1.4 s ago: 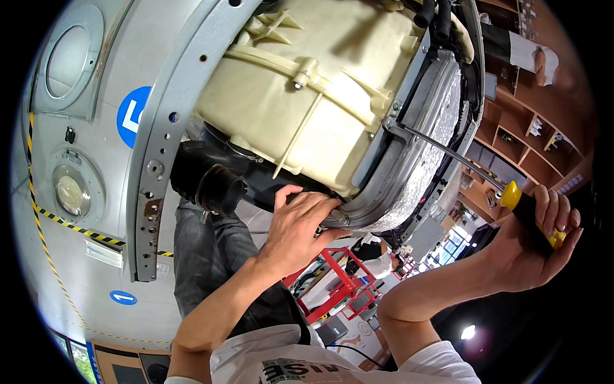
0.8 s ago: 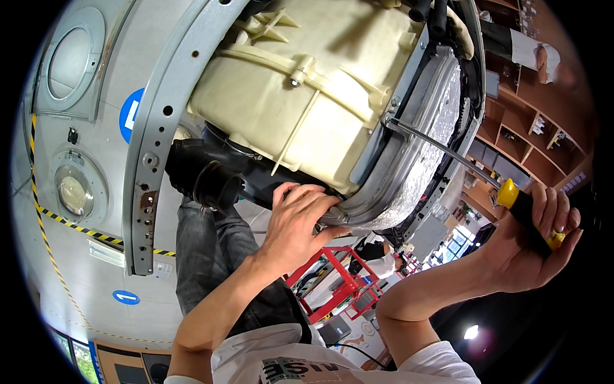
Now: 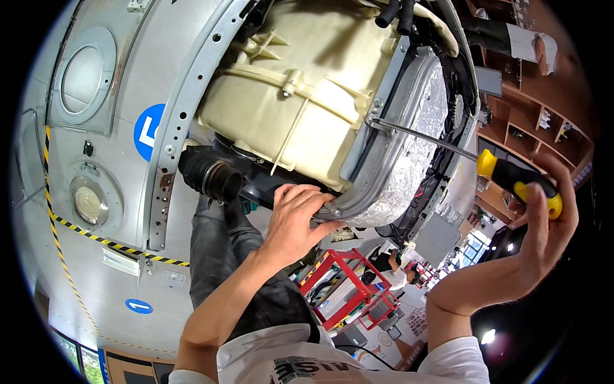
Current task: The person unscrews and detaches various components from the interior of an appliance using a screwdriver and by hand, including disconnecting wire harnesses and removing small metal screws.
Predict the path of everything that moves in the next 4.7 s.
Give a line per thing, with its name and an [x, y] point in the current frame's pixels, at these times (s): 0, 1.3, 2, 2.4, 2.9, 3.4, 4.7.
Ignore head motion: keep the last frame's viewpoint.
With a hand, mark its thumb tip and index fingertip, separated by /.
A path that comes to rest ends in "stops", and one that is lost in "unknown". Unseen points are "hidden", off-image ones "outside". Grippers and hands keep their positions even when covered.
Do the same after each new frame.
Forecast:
yellow and black screwdriver: [486, 164] [514, 181] [414, 115] [418, 117] [395, 150] [479, 174] [485, 164]
left hand: [338, 228]/[329, 200] [375, 145]/[389, 119] [352, 101]/[346, 95] [354, 103]/[341, 93] [324, 115]/[339, 105] [316, 119]/[338, 107] [356, 134]/[364, 124]
right hand: [531, 183]/[533, 164] [513, 217]/[523, 193] [504, 241]/[507, 181] [510, 292]/[526, 212] [506, 237]/[501, 214] [487, 239]/[490, 215] [495, 203]/[518, 171]

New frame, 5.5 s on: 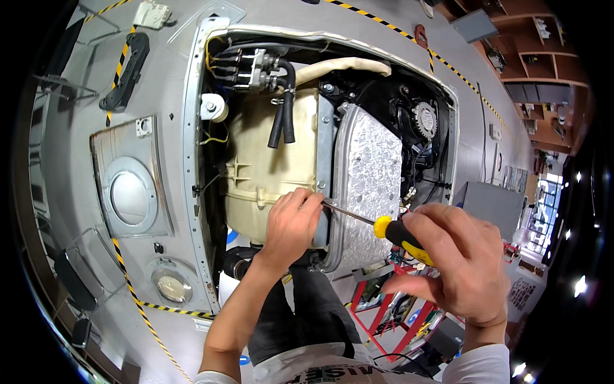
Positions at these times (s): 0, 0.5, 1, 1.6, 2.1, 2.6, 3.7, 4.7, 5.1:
yellow and black screwdriver: [383, 227] [384, 230] [390, 228] [384, 229] [383, 233] [381, 236] [422, 243] [466, 226] [463, 222]
left hand: [319, 208]/[320, 200] [315, 209]/[316, 200] [317, 208]/[318, 199] [319, 204]/[319, 194] [320, 204]/[321, 194] [320, 203]/[322, 194] [319, 203]/[320, 196] [284, 203]/[290, 194] [281, 206]/[294, 193]
right hand: [403, 267]/[411, 236] [398, 277]/[401, 257] [403, 268]/[406, 241] [400, 277]/[421, 232] [405, 277]/[416, 240] [408, 273]/[418, 251] [448, 294]/[464, 270] [475, 248]/[484, 235] [472, 242]/[480, 228]

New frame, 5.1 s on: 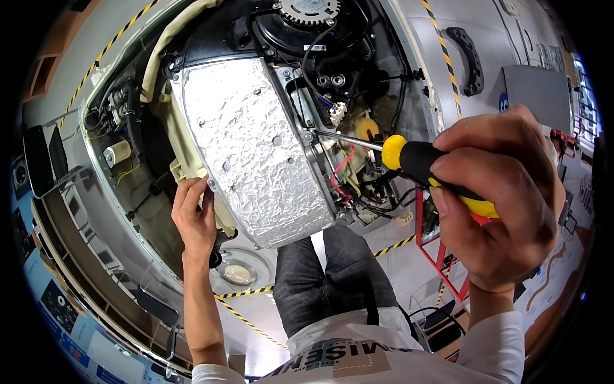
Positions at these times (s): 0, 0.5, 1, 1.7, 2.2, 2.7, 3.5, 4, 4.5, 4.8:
yellow and black screwdriver: [394, 152] [367, 149] hidden hidden hidden hidden hidden hidden [357, 134] [384, 121]
right hand: [442, 194]/[453, 159] [400, 184]/[398, 145] [356, 152]/[349, 114] [346, 153]/[344, 119] [400, 171]/[412, 139] [411, 183]/[428, 155] [408, 188]/[428, 161] [364, 170]/[385, 140] [350, 165]/[374, 133] [357, 166]/[387, 132]

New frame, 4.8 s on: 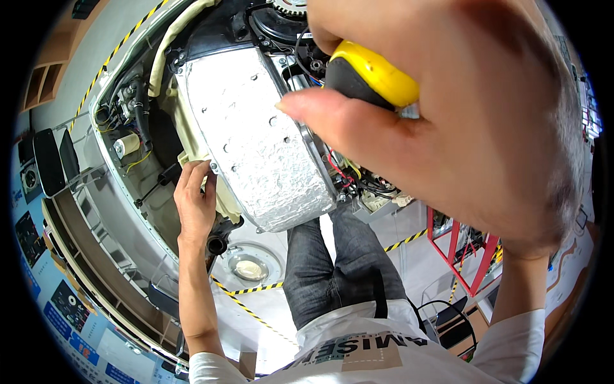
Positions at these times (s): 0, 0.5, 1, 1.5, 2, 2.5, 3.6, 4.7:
yellow and black screwdriver: [355, 79] [336, 92] [362, 73] outside outside outside [436, 69] [439, 93]
left hand: [208, 177]/[208, 164] [215, 174]/[213, 165] [222, 177]/[218, 163] [222, 181]/[217, 168] [216, 196]/[215, 178] [217, 196]/[214, 175] [215, 179]/[210, 165] [214, 179]/[209, 163]
right hand: [335, 125]/[358, 88] [334, 105]/[367, 70] [429, 83]/outside unknown

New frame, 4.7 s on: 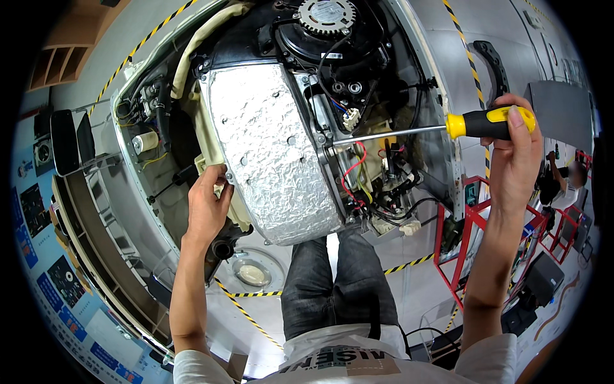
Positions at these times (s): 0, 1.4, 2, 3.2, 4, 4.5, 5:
yellow and black screwdriver: [456, 126] [452, 196] [448, 192] [448, 192] [453, 195] [465, 207] [452, 196]
left hand: [229, 186]/[225, 171] [223, 185]/[221, 173] [225, 185]/[223, 172] [223, 185]/[224, 173] [217, 181]/[215, 168] stops
right hand: [513, 109]/[496, 99] [498, 177]/[490, 164] [494, 174]/[487, 160] [492, 174]/[486, 159] [496, 179]/[489, 164] [511, 189]/[502, 175] [494, 175]/[488, 167]

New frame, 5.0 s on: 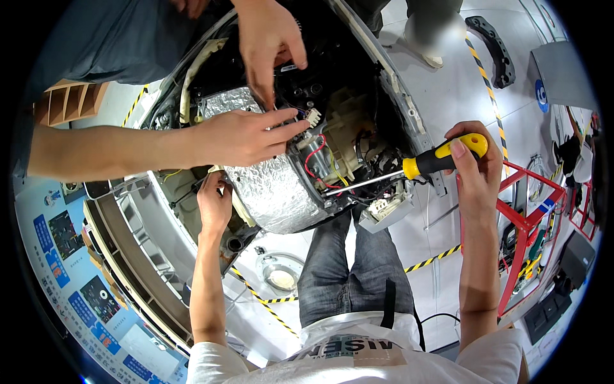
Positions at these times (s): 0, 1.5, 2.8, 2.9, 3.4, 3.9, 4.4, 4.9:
yellow and black screwdriver: [411, 168] [417, 176] [410, 177] [410, 176] [408, 175] [411, 175] [423, 171] [417, 171]
right hand: [452, 138]/[449, 132] [471, 154]/[469, 146] [459, 161]/[462, 145] [458, 160]/[461, 145] [456, 155]/[459, 144] [458, 155]/[462, 143] [469, 149]/[468, 140] [462, 152]/[461, 139]

